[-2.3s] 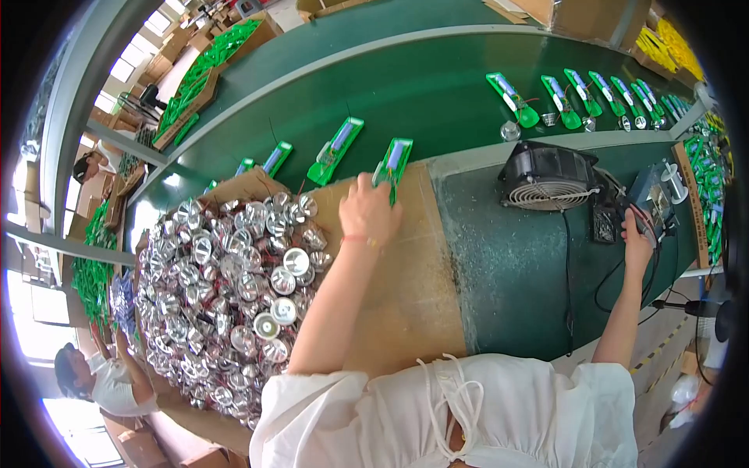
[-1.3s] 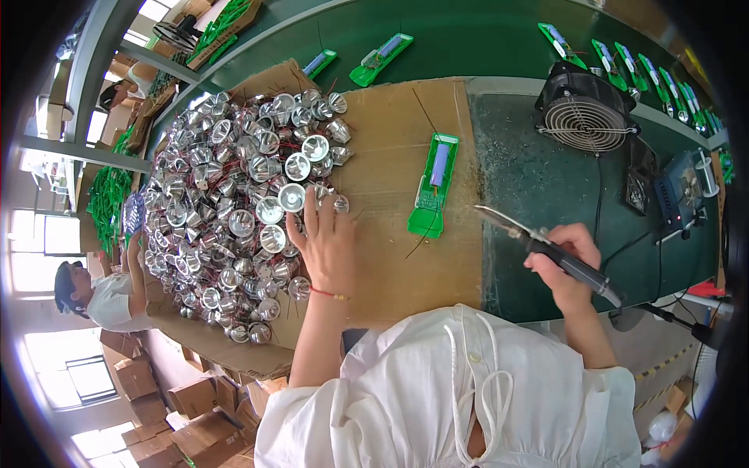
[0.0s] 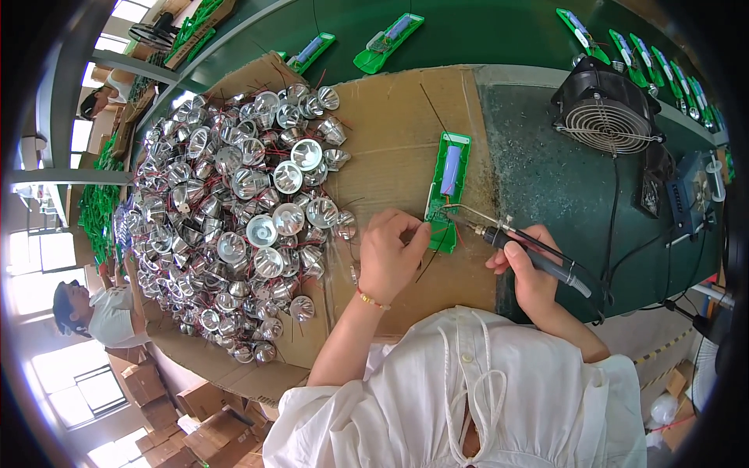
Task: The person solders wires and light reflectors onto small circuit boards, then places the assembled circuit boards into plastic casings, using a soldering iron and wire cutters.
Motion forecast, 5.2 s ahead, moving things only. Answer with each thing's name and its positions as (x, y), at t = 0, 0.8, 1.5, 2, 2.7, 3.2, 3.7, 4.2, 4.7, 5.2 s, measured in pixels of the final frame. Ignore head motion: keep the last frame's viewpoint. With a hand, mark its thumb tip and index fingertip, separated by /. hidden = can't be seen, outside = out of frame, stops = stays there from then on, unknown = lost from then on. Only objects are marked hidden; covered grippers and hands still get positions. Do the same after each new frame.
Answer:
soldering iron: (524, 248) (535, 250) (531, 255) (528, 261) (567, 242) (570, 236) (577, 232) (595, 229) (603, 196) (602, 195)
green casing with battery and circuit board: (447, 191) (447, 191) (447, 191) (447, 191) (458, 171) (505, 40) stops
green casing with battery and circuit board: (389, 42) (389, 42) (389, 42) (389, 42) (389, 42) (434, 24) (434, 117) (442, 126) stops
silver reflector with wires: (356, 274) (358, 273) (358, 272) (359, 272) (430, 121) (469, 39) (469, 39) hidden hidden hidden
left hand: (424, 226)/(418, 231) (426, 228)/(418, 231) (429, 229)/(421, 228) (427, 230)/(421, 229) (430, 205)/(425, 206) (425, 47)/(414, 24) (434, 156)/(417, 115) (151, 446)/(143, 452) (266, 360)/(264, 364) (274, 351)/(262, 356)
right hand: (509, 241)/(511, 238) (522, 243)/(524, 238) (516, 247)/(520, 243) (511, 253)/(516, 249) (554, 231)/(556, 228) (560, 225)/(562, 221) (565, 220)/(564, 215) (589, 222)/(584, 217) (601, 202)/(595, 194) (595, 194)/(589, 191)

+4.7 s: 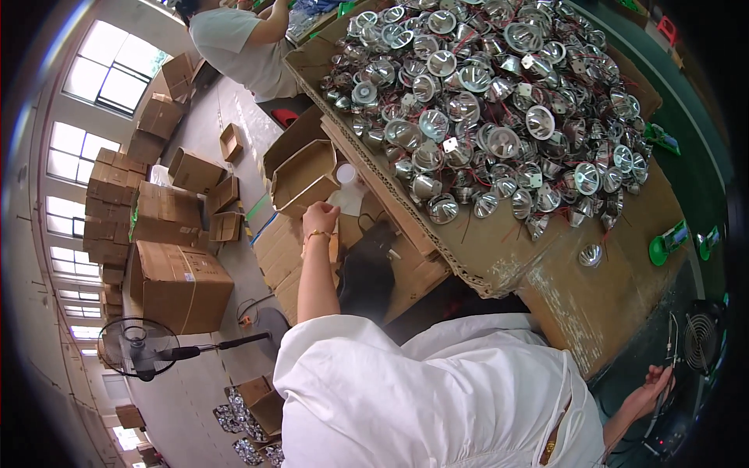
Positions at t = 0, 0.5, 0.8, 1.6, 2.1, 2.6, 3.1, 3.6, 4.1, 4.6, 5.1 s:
soldering iron: (669, 369) (671, 368) (673, 361) (671, 360) (668, 367) (661, 371) (670, 365) (669, 365) (669, 366) (664, 375) (647, 382)
white tissue: hidden (353, 202) (353, 202) (348, 201) (337, 207) (344, 206) (350, 205) (348, 207) (346, 210) (286, 142) (617, 266)
left hand: (338, 203)/(329, 204) (348, 205)/(330, 195) (365, 208)/(350, 200) (339, 202)/(336, 198) (322, 208)/(324, 204) (351, 189)/(337, 185) (338, 174)/(338, 184) (358, 193)/(337, 183) (340, 210)/(330, 206) (267, 180)/(260, 156) (594, 297)/(611, 275)
right hand: (668, 370)/(667, 364) (670, 363)/(668, 359) (673, 361)/(670, 357) (670, 360)/(669, 354) (668, 366)/(667, 359) (662, 368)/(661, 364) (670, 363)/(669, 357) (670, 364)/(668, 358) (669, 367)/(667, 362) (668, 368)/(666, 364) (653, 375)/(650, 372)

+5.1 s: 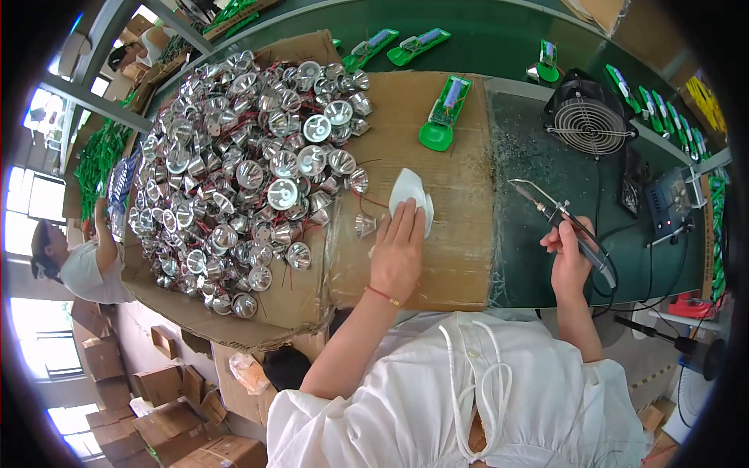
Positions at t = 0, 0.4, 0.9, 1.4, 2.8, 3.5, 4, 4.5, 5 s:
soldering iron: (570, 229) (573, 229) (586, 245) (593, 229) (595, 186) (589, 180) (586, 183) (582, 182) (580, 205)
white tissue: (410, 199) (432, 205) (416, 229) (437, 226) hidden hidden hidden hidden hidden
translucent white plastic bottle: (225, 324) (225, 324) (225, 324) (225, 324) (226, 324) (235, 340) (227, 320) (233, 316) (238, 318)
left hand: (423, 239)/(417, 208) (472, 266)/(444, 210) (445, 288)/(424, 232) (454, 274)/(449, 248) (235, 310)/(224, 316) (244, 331)/(232, 338) (238, 310)/(228, 317) (249, 314)/(224, 322) (235, 324)/(211, 330)
right hand: (568, 219)/(564, 219) (571, 221)/(567, 219) (584, 237)/(580, 234) (595, 227)/(590, 224) (595, 187)/(590, 182) (589, 183)/(584, 176) (590, 187)/(584, 179) (583, 184)/(577, 177) (579, 198)/(574, 203)

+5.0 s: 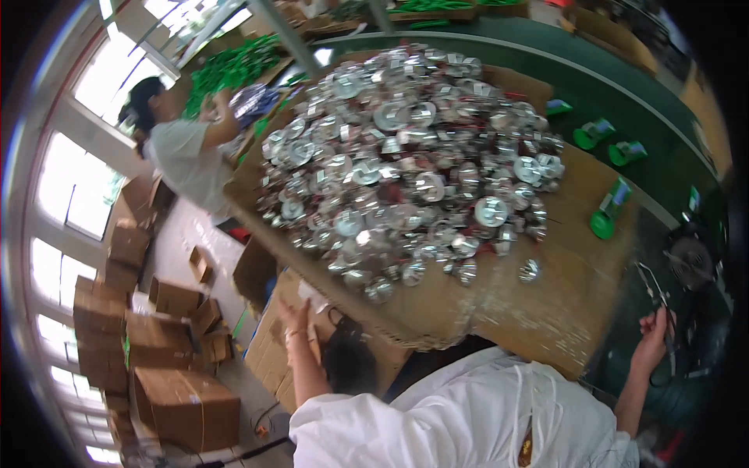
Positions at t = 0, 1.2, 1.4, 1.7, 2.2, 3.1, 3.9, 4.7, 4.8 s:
soldering iron: (661, 310) (651, 319) (648, 317) (641, 311) (630, 311) (629, 300) (626, 308) (641, 317) (641, 324)
green casing with battery and circuit board: (610, 208) (610, 208) (610, 208) (610, 208) (610, 208) (610, 208) (610, 208) (602, 234) (620, 223)
silver reflector with wires: (529, 270) (529, 270) (517, 276) (529, 267) hidden hidden hidden (581, 267) (607, 255)
left hand: (306, 298)/(276, 291) (529, 248)/(516, 247) (520, 253)/(516, 250) (521, 245)/(520, 243) (574, 255)/(571, 254) (576, 252)/(570, 254) (578, 260)/(573, 259) (580, 248)/(573, 245) (595, 236)/(588, 240)
right hand: (662, 304)/(657, 307) (650, 310)/(648, 308) (645, 307)/(644, 305) (632, 306)/(636, 302) (619, 301)/(623, 297) (622, 289)/(623, 290) (618, 296)/(620, 296) (635, 306)/(637, 307) (635, 315)/(638, 314)

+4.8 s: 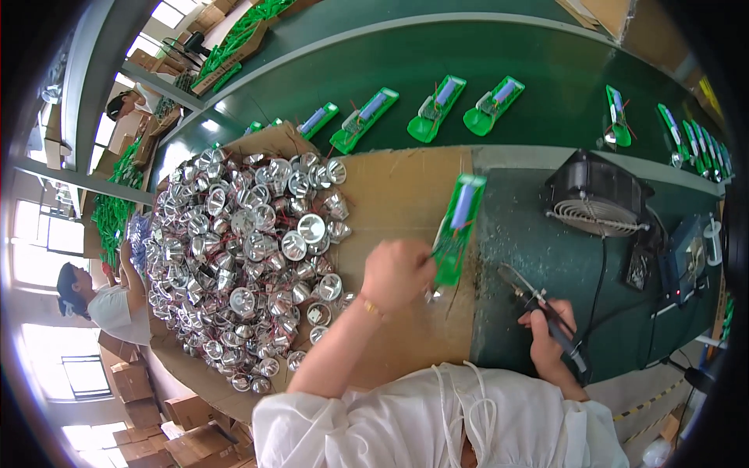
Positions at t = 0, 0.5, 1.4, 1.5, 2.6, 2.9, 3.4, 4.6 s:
soldering iron: (548, 318) (540, 308) (553, 305) (552, 310) (506, 306) stops
green casing with battery and circuit board: (458, 229) (561, 112) stops
green casing with battery and circuit board: (435, 109) (440, 105) (389, 234) stops
silver reflector with wires: (434, 294) (532, 130) stops
left hand: (431, 257)/(425, 263) (478, 98)/(465, 85) (339, 324)/(343, 304) (355, 330)/(359, 311) (411, 271)/(406, 271) (410, 266)/(404, 267) (409, 263)/(403, 263) (416, 274)/(412, 273)
right hand: (534, 311)/(541, 306) (531, 306)/(538, 301) (550, 300)/(551, 294) (544, 303)/(546, 297) (487, 299)/(496, 293) (482, 296)/(491, 290) (477, 292)/(486, 287) (486, 294)/(492, 289)

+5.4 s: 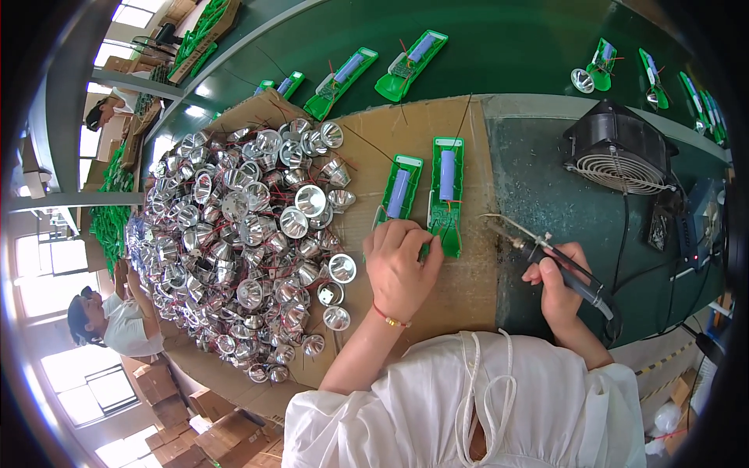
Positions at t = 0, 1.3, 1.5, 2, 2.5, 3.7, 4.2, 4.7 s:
soldering iron: (557, 267) (578, 256) (576, 254) (569, 273) (545, 288) (532, 277) (537, 284) (522, 287)
green casing with battery and circuit board: (446, 195) (497, 52) stops
green casing with battery and circuit board: (397, 197) (404, 193) (427, 208) (435, 221) stops
silver reflector with wires: hidden hidden hidden (245, 182) (411, 316) hidden hidden hidden
left hand: (433, 237)/(426, 236) (418, 218)/(396, 171) (443, 240)/(410, 196) (277, 184)/(272, 187) (399, 273)/(398, 271) (428, 252)/(420, 260) (432, 268)/(424, 259) (436, 260)/(430, 262)
right hand: (544, 257)/(548, 253) (569, 252)/(569, 247) (571, 247)/(570, 244) (555, 265)/(557, 260) (527, 282)/(534, 274) (513, 270)/(519, 264) (517, 278)/(524, 270) (503, 280)/(509, 275)

